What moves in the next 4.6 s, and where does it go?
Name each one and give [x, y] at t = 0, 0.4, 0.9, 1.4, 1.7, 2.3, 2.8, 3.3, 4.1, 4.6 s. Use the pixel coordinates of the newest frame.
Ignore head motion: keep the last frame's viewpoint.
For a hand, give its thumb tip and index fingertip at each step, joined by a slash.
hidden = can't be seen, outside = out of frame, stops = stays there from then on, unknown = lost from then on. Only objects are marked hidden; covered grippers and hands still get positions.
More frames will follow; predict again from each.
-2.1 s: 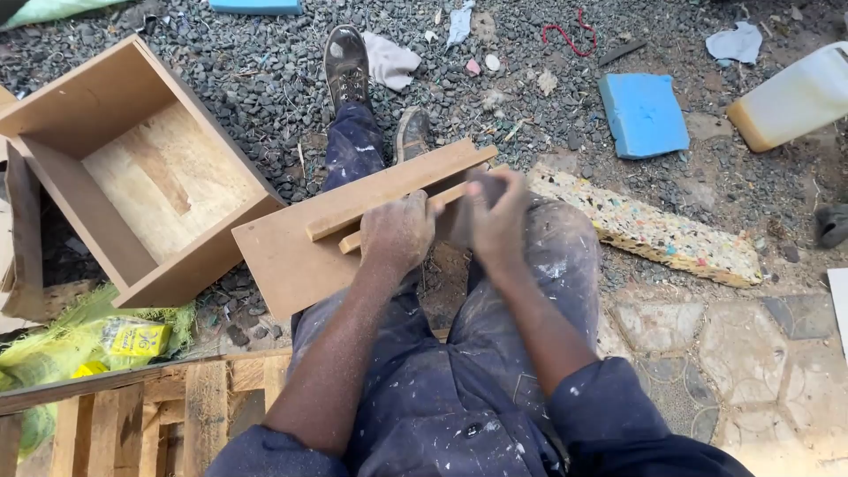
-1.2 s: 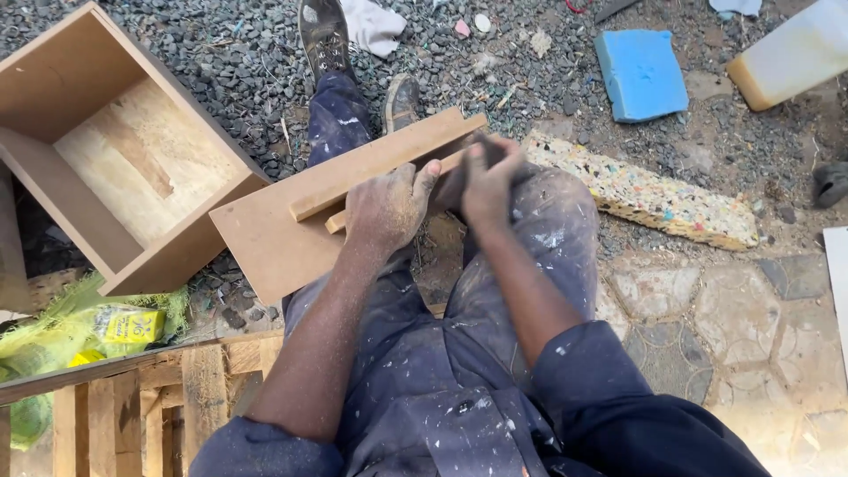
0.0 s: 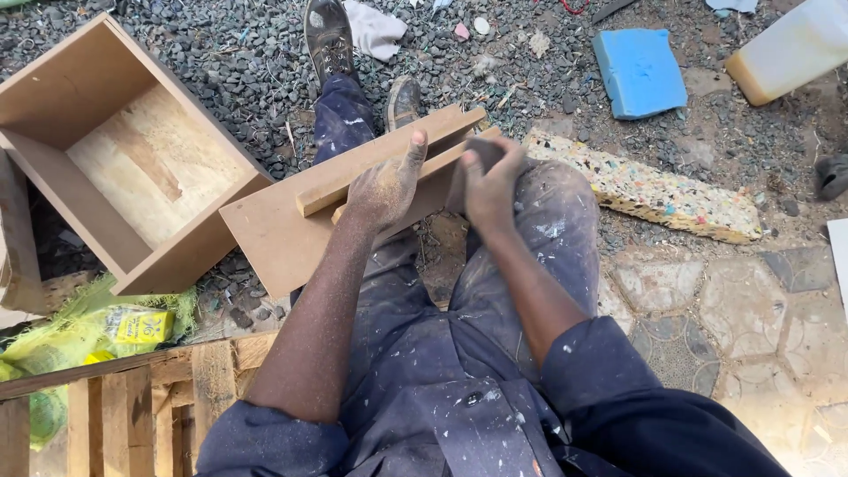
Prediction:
folded dark sandpaper: [472, 170] [481, 166] [461, 164] [429, 186] [483, 141] [447, 190] [481, 160] [440, 186] [503, 126] [486, 152]
left hand: [419, 130]/[415, 166] [423, 133]/[418, 165] [422, 135]/[417, 163] [419, 136]/[412, 163] [422, 141]/[417, 171] [423, 141]/[418, 177] [425, 144]/[419, 175] [423, 138]/[414, 170] [429, 155]/[423, 184] [437, 161]/[418, 200]
right hand: [468, 155]/[494, 139] [480, 142]/[509, 132] [455, 152]/[482, 129] [413, 176]/[443, 147] [487, 124]/[520, 115] [436, 173]/[463, 156] [476, 147]/[505, 132] [432, 171]/[459, 158] [507, 129]/[499, 123] [492, 144]/[477, 141]

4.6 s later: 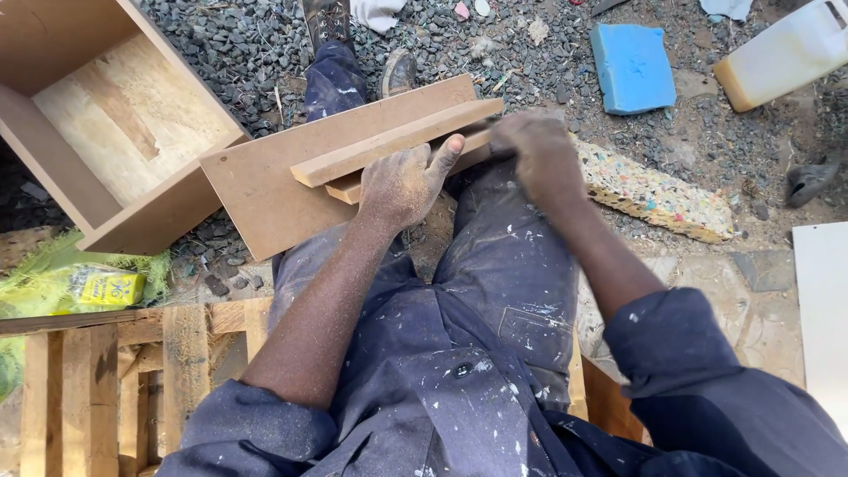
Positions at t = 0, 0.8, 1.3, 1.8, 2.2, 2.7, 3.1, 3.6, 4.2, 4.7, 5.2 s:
wooden panel with two raised slats: [347, 164] [350, 173] [338, 180] [344, 173] [344, 179] [333, 172] [335, 178] [344, 173] [354, 183] [357, 184] [362, 176]
folded dark sandpaper: [501, 143] [553, 123] [464, 132] [421, 168] [426, 176] [480, 133] [456, 152] [421, 174] [428, 169] [425, 174] [457, 167]
left hand: [458, 143]/[430, 182] [455, 131]/[425, 168] [423, 94]/[413, 135] [426, 90]/[412, 131] [423, 102]/[413, 139] [415, 158]/[404, 146] [407, 164]/[400, 152] [383, 176]/[359, 183] [382, 200]/[371, 159] [385, 173]/[371, 157] [397, 173]/[383, 154]
right hand: [509, 135]/[493, 131] [576, 103]/[600, 94] [481, 109]/[493, 122] [417, 146]/[445, 142] [418, 156]/[450, 141] [485, 111]/[500, 105] [468, 115]/[461, 125] [428, 138]/[432, 152] [437, 133]/[439, 143] [438, 132]/[445, 124] [474, 119]/[462, 134]

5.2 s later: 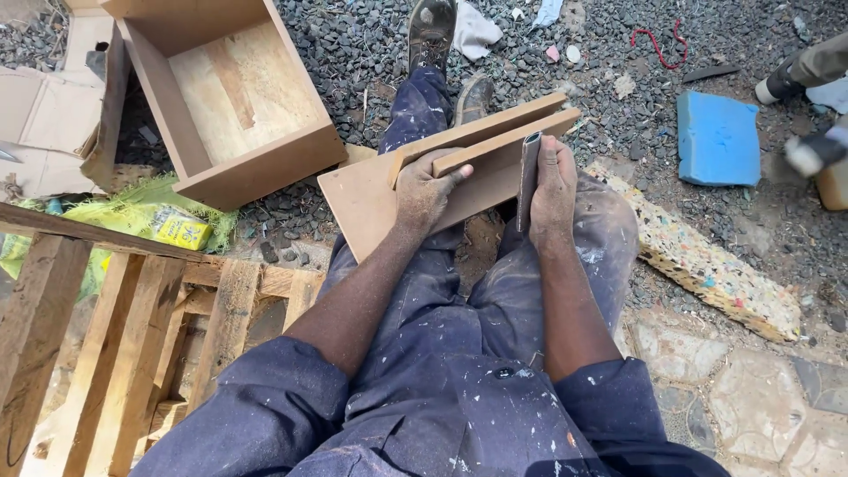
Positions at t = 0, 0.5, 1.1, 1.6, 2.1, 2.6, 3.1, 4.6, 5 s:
folded dark sandpaper: [529, 179] [519, 166] [491, 187] [530, 165] [462, 175] [550, 165] [480, 183] [490, 194] [501, 190]
left hand: [472, 173]/[464, 154] [461, 171]/[453, 149] [458, 161]/[472, 157] [435, 150]/[462, 175] [426, 158]/[457, 164] [426, 148]/[457, 151] [461, 184]/[468, 164] [472, 189]/[472, 166] [471, 187]/[470, 165]
right hand: [556, 137]/[540, 150] [534, 137]/[534, 133] [488, 171]/[525, 149] [530, 152]/[564, 132] [449, 180]/[480, 141] [532, 154]/[590, 133] [492, 188]/[475, 163] [460, 163]/[485, 182] [487, 154]/[509, 172]

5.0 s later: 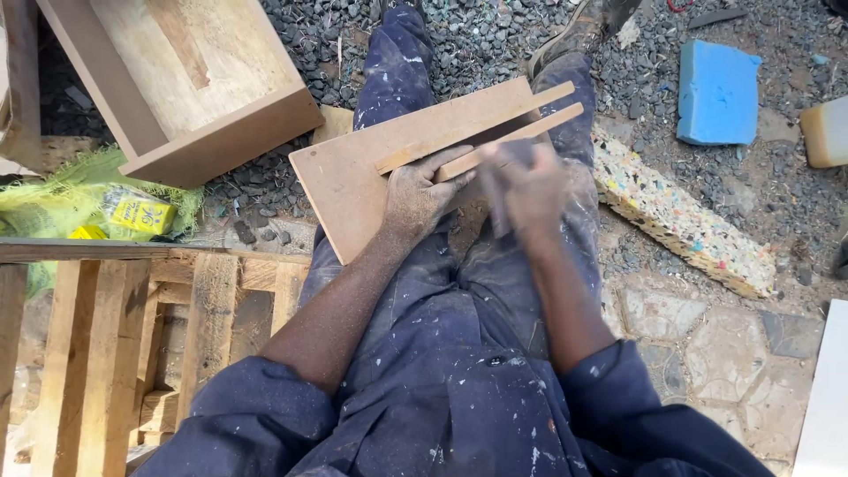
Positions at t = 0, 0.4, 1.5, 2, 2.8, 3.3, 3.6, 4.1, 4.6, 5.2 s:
folded dark sandpaper: [504, 183] [520, 181] [489, 178] [540, 132] [486, 156] [529, 154] [478, 198] [451, 173] [524, 130] [448, 172]
left hand: [469, 176]/[468, 151] [469, 176]/[467, 153] [455, 176]/[463, 149] [462, 179]/[461, 153] [449, 191]/[462, 160] [441, 190]/[459, 160] [432, 198]/[453, 162] [413, 157]/[434, 167] [418, 154]/[432, 164] [419, 145]/[445, 161]
right hand: [490, 143]/[512, 161] [512, 140]/[534, 158] [445, 204]/[425, 175] [549, 135]/[523, 125] [444, 197]/[423, 187] [536, 174]/[545, 125] [477, 202]/[477, 174] [471, 141]/[507, 141] [534, 95]/[561, 123] [441, 160]/[491, 143]

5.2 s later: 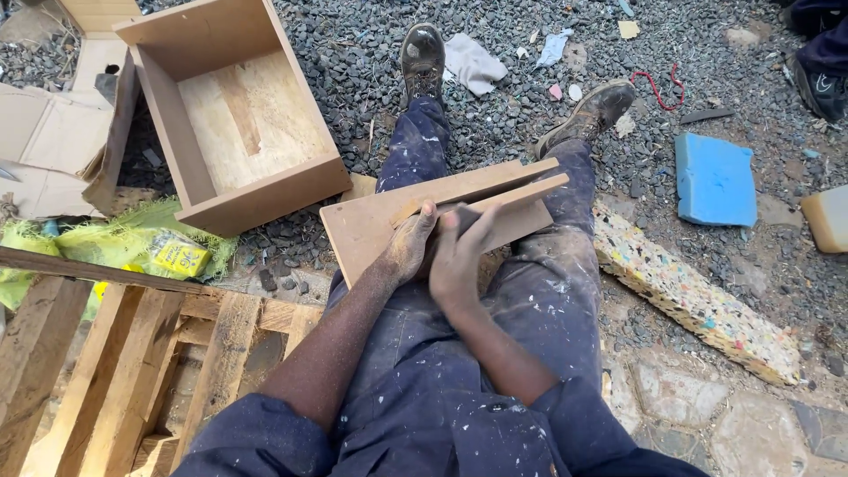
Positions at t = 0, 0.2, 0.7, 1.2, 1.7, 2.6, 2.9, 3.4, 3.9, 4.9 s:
folded dark sandpaper: [453, 225] [507, 206] [516, 204] [516, 224] [476, 242] [486, 231] [484, 231] [525, 211] [533, 242] [517, 230]
left hand: [428, 201]/[452, 217] [426, 208]/[444, 221] [432, 210]/[449, 226] [433, 212]/[448, 227] [438, 210]/[452, 229] [434, 214]/[450, 219] [439, 208]/[456, 215] [439, 203]/[455, 217] [459, 231]/[462, 211] [458, 237]/[463, 213]
right hand: [447, 214]/[492, 201] [515, 181]/[546, 189] [508, 186]/[547, 177] [496, 203]/[514, 220] [448, 223]/[471, 234] [487, 240]/[464, 207] [492, 247]/[472, 216] [537, 226]/[520, 196] [538, 229]/[554, 210] [502, 197]/[519, 212]

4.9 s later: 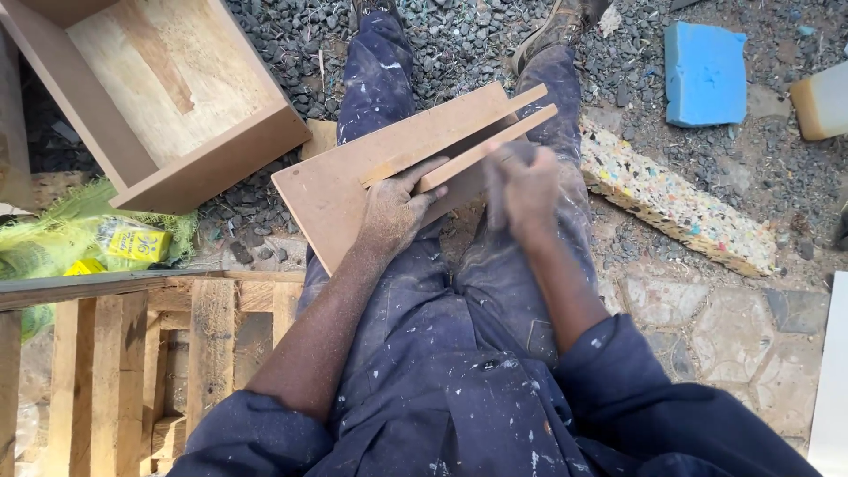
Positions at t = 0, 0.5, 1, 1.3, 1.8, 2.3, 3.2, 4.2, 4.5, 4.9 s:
folded dark sandpaper: [506, 180] [499, 188] [471, 202] [465, 204] [515, 167] [523, 144] [545, 140] [525, 130] [482, 177] [484, 183]
left hand: [440, 195]/[443, 166] [439, 199]/[441, 169] [440, 196]/[444, 164] [443, 193]/[444, 164] [439, 193]/[441, 164] [444, 196]/[446, 168] [416, 168]/[436, 163] [389, 166]/[440, 165] [395, 161]/[440, 156] [397, 159]/[434, 157]
right hand: [487, 143]/[507, 158] [484, 153]/[498, 168] [453, 169]/[476, 178] [451, 162]/[474, 177] [503, 130]/[512, 150] [520, 144]/[508, 138] [583, 94]/[573, 114] [541, 93]/[541, 118] [480, 148]/[506, 150] [462, 151]/[484, 169]

